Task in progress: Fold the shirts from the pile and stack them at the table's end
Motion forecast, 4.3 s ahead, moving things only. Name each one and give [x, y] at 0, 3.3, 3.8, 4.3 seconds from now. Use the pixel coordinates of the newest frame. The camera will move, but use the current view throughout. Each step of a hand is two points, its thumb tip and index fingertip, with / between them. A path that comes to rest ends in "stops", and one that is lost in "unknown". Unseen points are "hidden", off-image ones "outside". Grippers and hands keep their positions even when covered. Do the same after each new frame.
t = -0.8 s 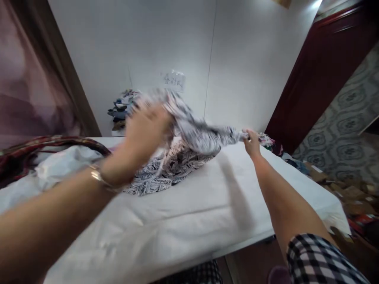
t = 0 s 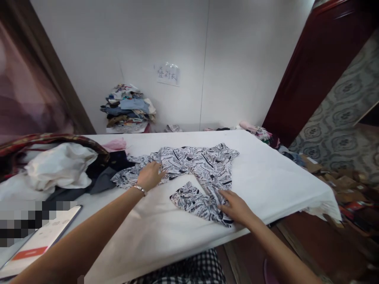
black-and-white newspaper-print shirt: [188, 167] [166, 185] [172, 195] [164, 198]
left hand: [166, 172]/[163, 167] [105, 229]/[124, 225] unknown
right hand: [220, 204]/[217, 192] [246, 177]/[247, 177] [230, 172]/[231, 172] [204, 159]/[207, 160]

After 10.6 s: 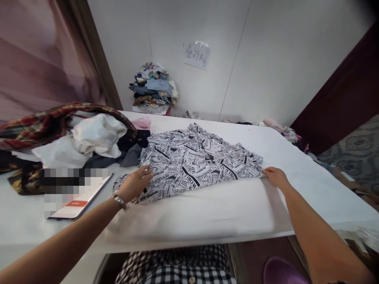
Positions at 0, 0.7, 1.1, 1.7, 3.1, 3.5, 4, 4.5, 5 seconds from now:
black-and-white newspaper-print shirt: [191, 162] [187, 163] [181, 162] [179, 166] [190, 158] [190, 158] [199, 160] [200, 158] [216, 149]
left hand: [153, 172]/[151, 165] [172, 169]/[172, 170] [159, 166]/[160, 161] [145, 196]/[140, 202] [173, 187]/[174, 174] [183, 165]/[180, 159] [200, 132]/[199, 131] [203, 119]/[202, 119] [207, 125]/[200, 127]
right hand: [263, 170]/[262, 171] [215, 166]/[211, 167] [211, 164]/[208, 158] [209, 176]/[208, 169] [234, 168]/[238, 162] [236, 167]/[240, 161] [235, 169]/[238, 163] [235, 168]/[238, 163] [235, 165]/[239, 161]

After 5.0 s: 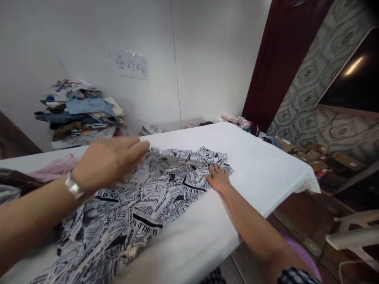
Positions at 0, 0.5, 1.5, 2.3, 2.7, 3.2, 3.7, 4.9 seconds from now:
black-and-white newspaper-print shirt: [145, 197] [129, 219] [137, 205] [137, 209] [132, 217] [136, 211] [139, 230] [151, 215]
left hand: [146, 152]/[143, 154] [120, 250]/[130, 240] [92, 261]/[122, 244] [110, 275]/[120, 255] [83, 281]/[114, 258] [87, 265]/[106, 258] outside [131, 240]/[135, 217]
right hand: [205, 174]/[208, 167] [207, 175]/[210, 170] [220, 165]/[216, 166] [211, 173]/[208, 171] [219, 181]/[210, 177] [224, 178]/[216, 179] [237, 196]/[228, 196] [152, 158]/[156, 161]

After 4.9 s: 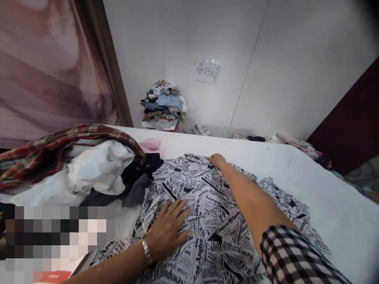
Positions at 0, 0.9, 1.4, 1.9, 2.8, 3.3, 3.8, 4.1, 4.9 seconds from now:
black-and-white newspaper-print shirt: [204, 217] [201, 231] [199, 226] [201, 217] [200, 223] [203, 221] [210, 238] [212, 238] [207, 243]
left hand: [188, 232]/[192, 211] [178, 180]/[186, 171] [178, 152]/[179, 154] [180, 142]/[180, 143] [184, 178]/[184, 168] [170, 157]/[173, 155] [169, 208]/[175, 209] [166, 218]/[173, 219] [164, 228]/[172, 228]
right hand: [208, 159]/[210, 162] [223, 190]/[217, 188] [234, 178]/[231, 178] [245, 164]/[243, 164] [249, 122]/[244, 123] [276, 119]/[274, 115] [347, 200]/[361, 187] [346, 216]/[374, 205] outside

